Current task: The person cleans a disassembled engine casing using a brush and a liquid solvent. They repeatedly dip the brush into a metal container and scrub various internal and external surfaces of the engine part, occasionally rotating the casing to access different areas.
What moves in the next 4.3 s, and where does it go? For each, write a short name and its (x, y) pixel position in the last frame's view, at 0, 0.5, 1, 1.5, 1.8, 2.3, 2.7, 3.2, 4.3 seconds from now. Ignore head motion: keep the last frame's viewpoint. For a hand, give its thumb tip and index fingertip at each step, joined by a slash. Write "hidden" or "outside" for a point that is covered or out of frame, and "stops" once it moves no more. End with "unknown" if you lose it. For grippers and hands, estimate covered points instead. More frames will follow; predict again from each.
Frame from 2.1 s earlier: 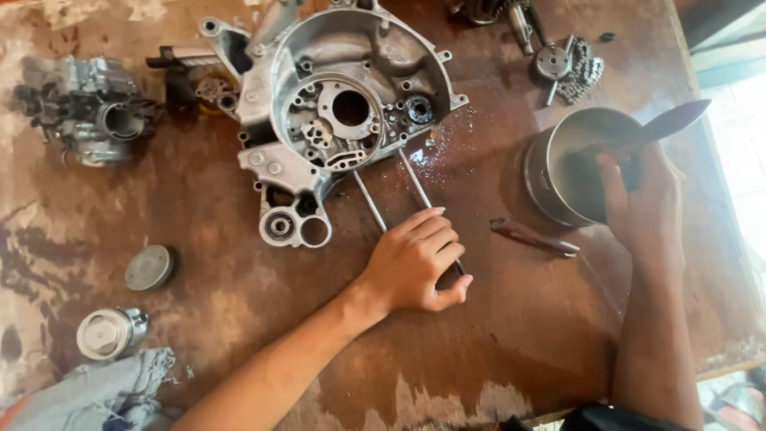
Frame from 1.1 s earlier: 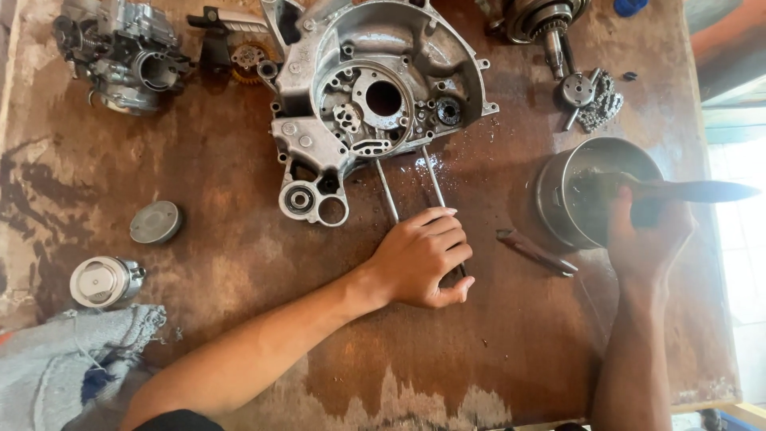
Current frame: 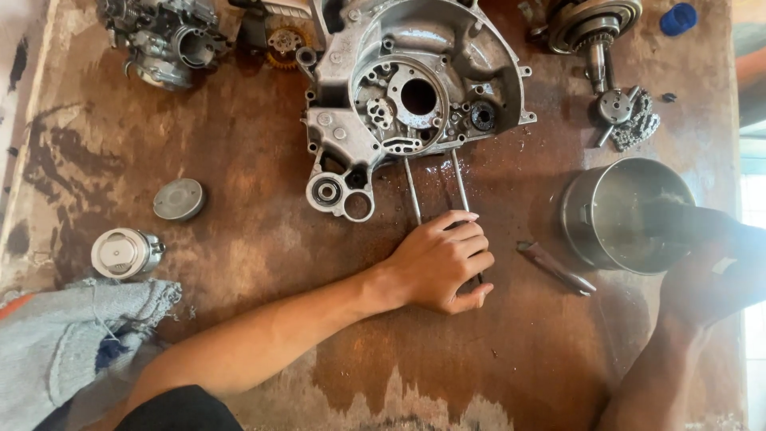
wooden paintbrush with red-tipped handle: (718, 230) (712, 221) (715, 221) (724, 217) (721, 221) (746, 192) (551, 75) (531, 83) (524, 86)
right hand: (728, 237)/(690, 219) (727, 233)/(685, 217) (722, 231)/(701, 211) (732, 233)/(706, 214) (730, 230)/(720, 214) outside/(758, 189) (541, 79)/(547, 53) (516, 89)/(518, 79) (498, 87)/(504, 84)

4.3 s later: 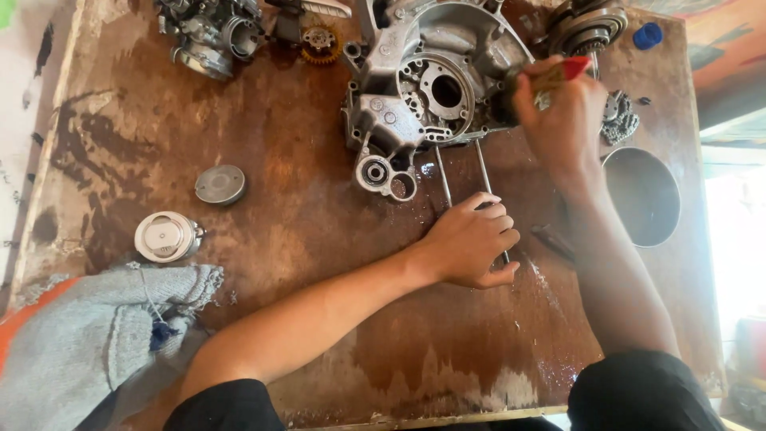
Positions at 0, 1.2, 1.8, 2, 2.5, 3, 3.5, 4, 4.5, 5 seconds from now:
wooden paintbrush with red-tipped handle: (545, 84) (551, 70) (529, 55) (537, 58) (498, 58) (516, 74) (505, 86) (460, 128) (482, 139) (543, 141)
right hand: (521, 83)/(525, 81) (522, 62)/(534, 70) (509, 46)/(509, 47) (497, 67)/(506, 59) (484, 57)/(497, 65) (497, 71)/(503, 88) (465, 82)/(468, 85) (431, 103)/(439, 106) (449, 114)/(455, 115) (505, 105)/(511, 111)

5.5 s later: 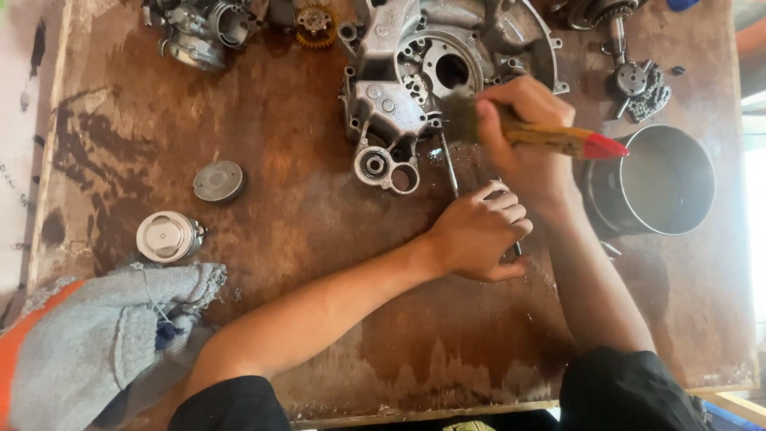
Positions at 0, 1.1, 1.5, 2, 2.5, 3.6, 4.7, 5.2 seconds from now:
wooden paintbrush with red-tipped handle: (524, 132) (541, 117) (544, 116) (611, 97) (536, 46) (526, 22) (545, 36) (546, 53)
right hand: (480, 103)/(488, 106) (511, 91)/(514, 108) (517, 90)/(521, 107) (565, 88)/(585, 90) (516, 46)/(523, 57) (501, 13)/(516, 24) (525, 22)/(533, 42) (544, 32)/(563, 47)

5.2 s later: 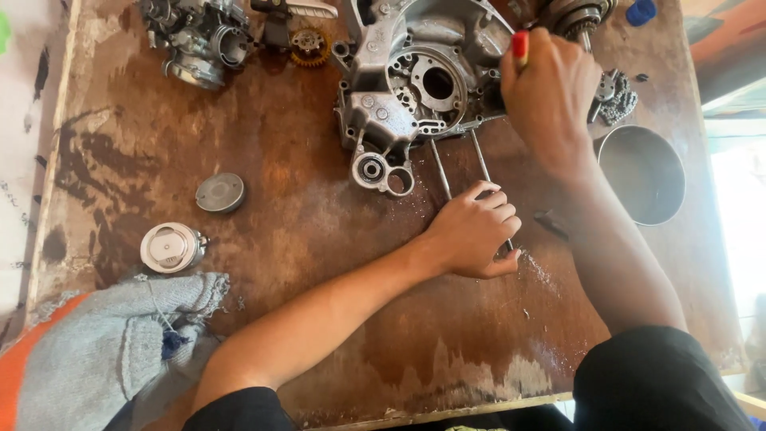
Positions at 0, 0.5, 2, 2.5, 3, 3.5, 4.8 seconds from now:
wooden paintbrush with red-tipped handle: (517, 66) (542, 58) outside outside outside outside outside
left hand: (516, 254)/(495, 232) (515, 253)/(494, 232) (511, 259)/(491, 236) (509, 263)/(490, 239) stops
right hand: (514, 48)/(531, 60) (518, 44)/(529, 60) outside outside outside outside outside

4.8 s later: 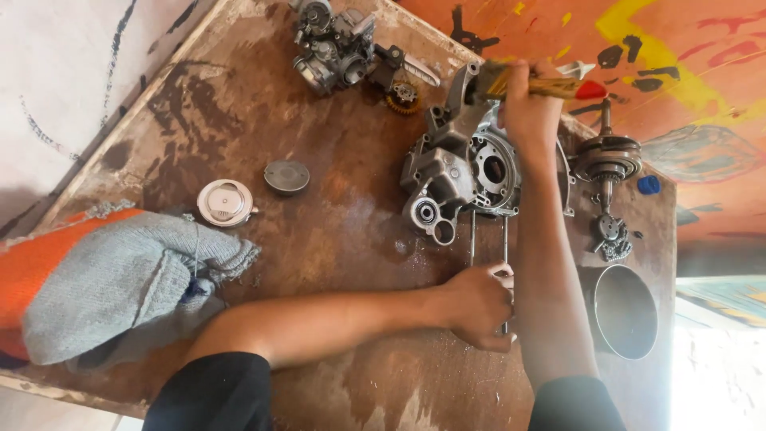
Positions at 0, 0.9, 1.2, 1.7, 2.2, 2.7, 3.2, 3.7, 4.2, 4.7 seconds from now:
wooden paintbrush with red-tipped handle: (535, 84) (553, 89) (540, 86) (529, 100) (526, 94) (533, 79) (544, 98) (536, 76) (516, 92) (476, 114)
right hand: (525, 58)/(513, 69) (543, 61)/(521, 64) (531, 68)/(507, 73) (507, 75)/(513, 64) (502, 77)/(509, 61) (522, 62)/(536, 58) (522, 78)/(531, 62) (516, 78)/(531, 82) (497, 98)/(515, 81) (456, 134)/(467, 112)

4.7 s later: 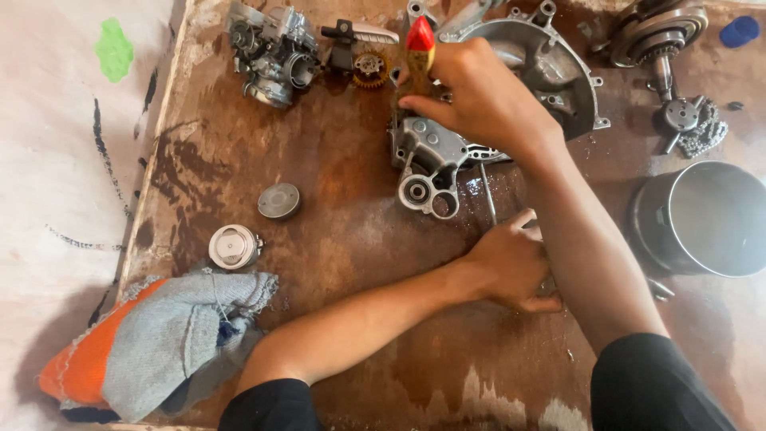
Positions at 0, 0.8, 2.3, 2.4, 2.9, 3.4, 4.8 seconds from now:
wooden paintbrush with red-tipped handle: (418, 74) (483, 95) (462, 90) (466, 95) (436, 187) (430, 208) (396, 174)
left hand: (565, 309)/(561, 264) (563, 300)/(548, 262) (563, 301)/(552, 263) (563, 298)/(546, 264) (562, 293)/(559, 260) (532, 234)/(523, 222) (562, 300)/(561, 268)
right hand: (406, 103)/(406, 77) (442, 122)/(447, 92) (436, 111)/(448, 93) (443, 110)/(456, 93) (439, 188)/(441, 175) (436, 199)/(421, 182) (402, 184)/(385, 165)

